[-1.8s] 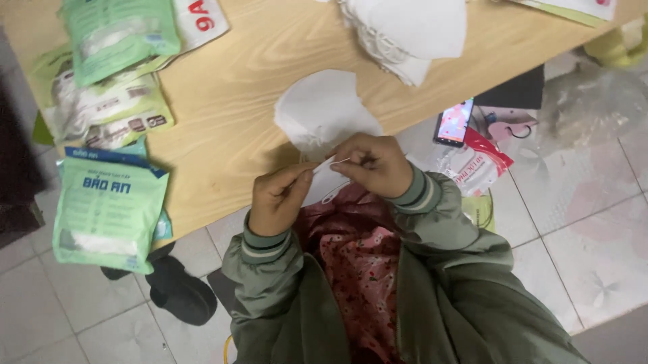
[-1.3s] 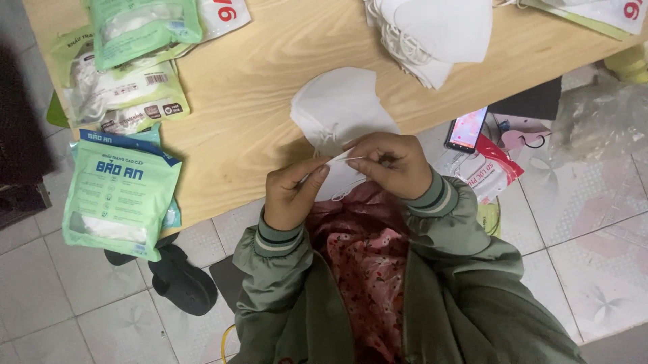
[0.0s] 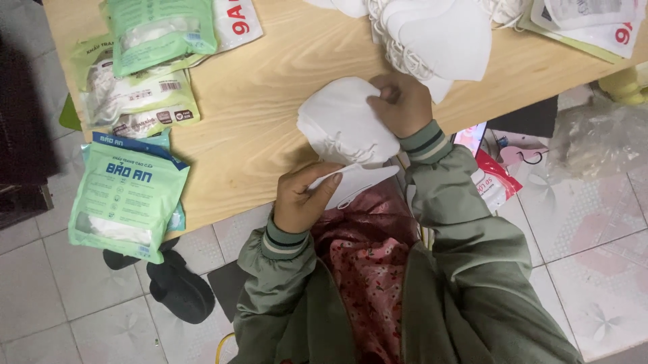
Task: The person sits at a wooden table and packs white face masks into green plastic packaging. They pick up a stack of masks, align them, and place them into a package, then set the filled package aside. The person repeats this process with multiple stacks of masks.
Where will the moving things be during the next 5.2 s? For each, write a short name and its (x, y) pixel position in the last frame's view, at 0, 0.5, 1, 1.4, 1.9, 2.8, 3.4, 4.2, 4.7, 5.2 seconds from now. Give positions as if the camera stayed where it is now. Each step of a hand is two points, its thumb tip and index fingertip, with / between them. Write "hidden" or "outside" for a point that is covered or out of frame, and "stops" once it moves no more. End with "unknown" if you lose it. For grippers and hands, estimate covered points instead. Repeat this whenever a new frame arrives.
bundle of white face masks: (349, 182) (351, 184) (344, 185) (346, 186) (348, 192) (353, 187) (349, 189) (370, 201) (371, 196) (359, 188)
white face mask: (345, 117) (342, 138) (342, 170) hidden hidden hidden hidden hidden hidden hidden
white face mask: hidden hidden (338, 124) (338, 124) (338, 124) (341, 144) (348, 180) hidden hidden hidden
left hand: (339, 174)/(342, 167) (340, 179)/(345, 170) (335, 184)/(342, 177) (330, 186)/(332, 175) (325, 190)/(333, 186) (332, 187)/(334, 185) (338, 189)/(340, 187) (342, 203)/(347, 195) (346, 198)/(352, 190) (337, 183)/(340, 179)
right hand: (372, 96)/(376, 81) (363, 131)/(369, 122) (354, 168)/(345, 164) (367, 129)/(361, 123) (363, 110)/(375, 76) (365, 134)/(368, 124) (358, 173)/(348, 172) (361, 109)/(376, 90) (360, 100)/(365, 85) (365, 120)/(363, 114)

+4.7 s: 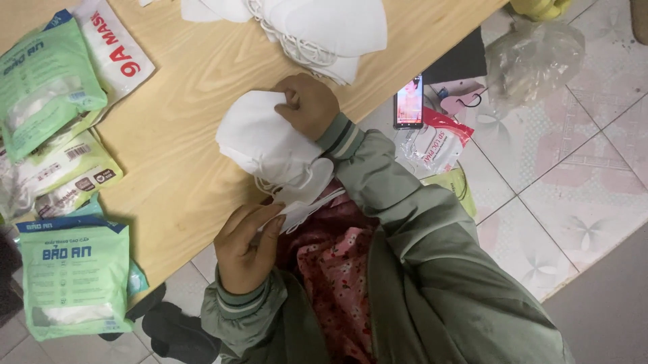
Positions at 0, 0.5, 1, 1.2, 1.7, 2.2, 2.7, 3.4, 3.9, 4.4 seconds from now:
bundle of white face masks: (302, 204) (288, 200) (279, 201) (280, 201) (286, 212) (289, 213) (292, 212) (295, 210) (283, 191) (269, 202)
small stack of white face masks: (266, 134) (266, 134) (266, 134) (266, 134) (260, 136) (268, 106) stops
white face mask: (265, 131) (262, 150) (274, 190) hidden hidden hidden hidden hidden hidden hidden
white face mask: hidden hidden hidden hidden hidden hidden hidden (267, 105) (255, 129) (234, 187)
left hand: (278, 214)/(280, 205) (265, 202)/(265, 197) (264, 204)/(267, 203) (259, 208)/(264, 202) (257, 219)/(258, 213) (258, 221)/(260, 218) (263, 218)/(265, 215) (265, 218)/(268, 215) (259, 201)/(267, 197) (249, 196)/(248, 193)
right hand: (278, 104)/(277, 88) (274, 129)/(270, 125) (276, 185)/(262, 185) (278, 163)/(267, 161) (265, 140)/(277, 82) (274, 102)/(275, 59) (287, 92)/(291, 59) (290, 82)/(290, 70) (270, 131)/(263, 124) (269, 181)/(252, 180)

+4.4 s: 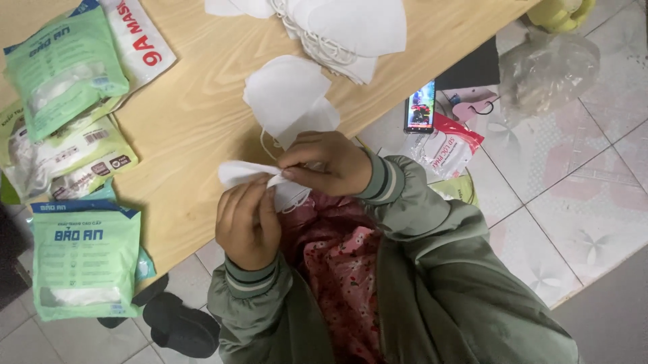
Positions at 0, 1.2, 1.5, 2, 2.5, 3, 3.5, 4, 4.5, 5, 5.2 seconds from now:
bundle of white face masks: (287, 192) (279, 205) (288, 200) (299, 189) (297, 168) (301, 179) (303, 179) (300, 176) (292, 181) (298, 186) (297, 185)
white face mask: hidden hidden hidden (289, 100) (276, 100) (285, 100) (283, 100) (273, 113) (272, 157) (277, 164) (277, 162)
left hand: (267, 185)/(267, 182) (269, 198)/(249, 188) (273, 197)/(264, 183) (276, 196)/(274, 186) (279, 191)/(277, 184) (284, 200)/(280, 189) (286, 198)/(283, 191) (283, 198)/(282, 189) (277, 181)/(277, 179) (271, 181)/(271, 179) (266, 182)/(270, 181)
right hand: (287, 171)/(271, 169) (285, 202)/(252, 171) (284, 195)/(264, 161) (309, 100)/(322, 64) (310, 83)/(310, 75) (307, 95)/(311, 67) (307, 94)/(310, 80) (304, 99)/(306, 78) (287, 153)/(283, 145) (290, 151)/(283, 152) (288, 149)/(281, 150)

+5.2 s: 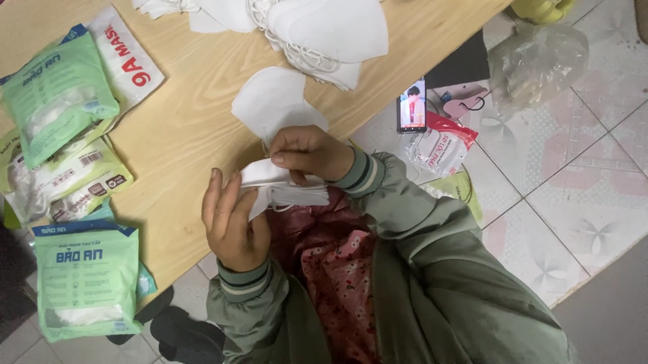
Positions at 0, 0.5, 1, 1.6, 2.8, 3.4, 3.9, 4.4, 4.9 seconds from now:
bundle of white face masks: (286, 193) (275, 178) (277, 195) (262, 173) (282, 171) (282, 188) (282, 176) stops
white face mask: (266, 172) (257, 132) (261, 185) hidden hidden hidden hidden hidden hidden
white face mask: hidden hidden (275, 106) (275, 106) (263, 109) (266, 180) hidden hidden hidden
left hand: (254, 192)/(258, 191) (247, 198)/(253, 195) (258, 198)/(239, 181) (238, 194)/(231, 197) (252, 194)/(250, 195) (260, 199)/(259, 195) (252, 201)/(250, 196) stops
right hand: (275, 158)/(270, 160) (286, 125)/(281, 118) (272, 180)/(266, 180) (291, 105)/(300, 82) (291, 100)/(288, 92) (274, 167)/(268, 164) (286, 114)/(293, 83) (281, 117)/(287, 64) (284, 108)/(285, 78)

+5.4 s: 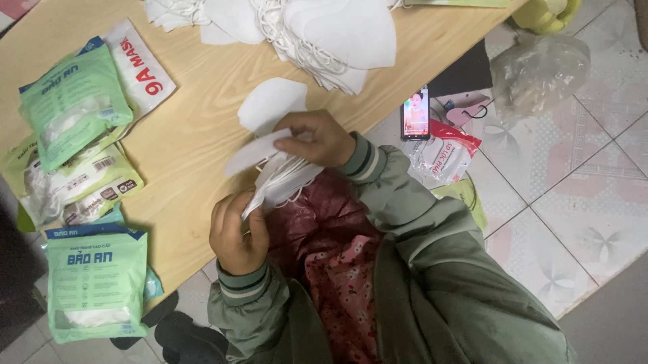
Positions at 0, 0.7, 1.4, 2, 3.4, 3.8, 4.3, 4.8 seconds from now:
bundle of white face masks: (283, 179) (265, 178) (260, 186) (261, 185) (237, 184) (249, 201) (258, 203) (236, 231)
white face mask: (256, 152) (233, 176) hidden hidden hidden hidden hidden hidden
white face mask: hidden (272, 107) (272, 107) (275, 100) (283, 177) (265, 208) hidden hidden
left hand: (255, 199)/(253, 193) (249, 199)/(245, 198) (234, 205)/(222, 205) (234, 206)/(223, 206) (220, 189)/(180, 168) (239, 195)/(198, 165) (189, 235)/(166, 191) (196, 235)/(156, 230)
right hand: (275, 144)/(269, 134) (275, 132)/(268, 126) (281, 122)/(280, 95) (294, 101)/(293, 99) (304, 161)/(297, 151) (263, 190)/(264, 179) (271, 178)/(269, 163) (275, 184)/(261, 150)

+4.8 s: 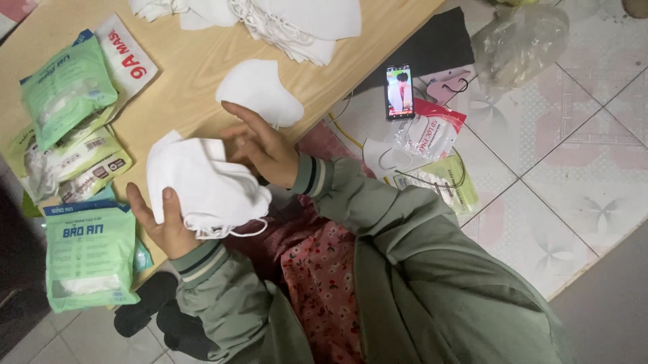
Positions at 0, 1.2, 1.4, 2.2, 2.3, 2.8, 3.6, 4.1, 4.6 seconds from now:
bundle of white face masks: (206, 185) (201, 127) (200, 126) (204, 124) (211, 132) (193, 120) (144, 108) (174, 110) (172, 127)
left hand: (169, 190)/(131, 186) (235, 153)/(184, 119) (237, 148)/(192, 120) (215, 145)/(186, 137) (215, 143)/(189, 136) (223, 142)/(201, 134) (183, 119)/(157, 117) (200, 138)/(175, 127) (200, 127)/(175, 121)
right hand: (238, 138)/(223, 105) (226, 146)/(227, 125) (227, 145)/(233, 129) (227, 137)/(228, 115) (227, 140)/(225, 112) (218, 135)/(204, 87) (190, 109)/(174, 93) (198, 124)/(184, 88) (193, 117)/(188, 103)

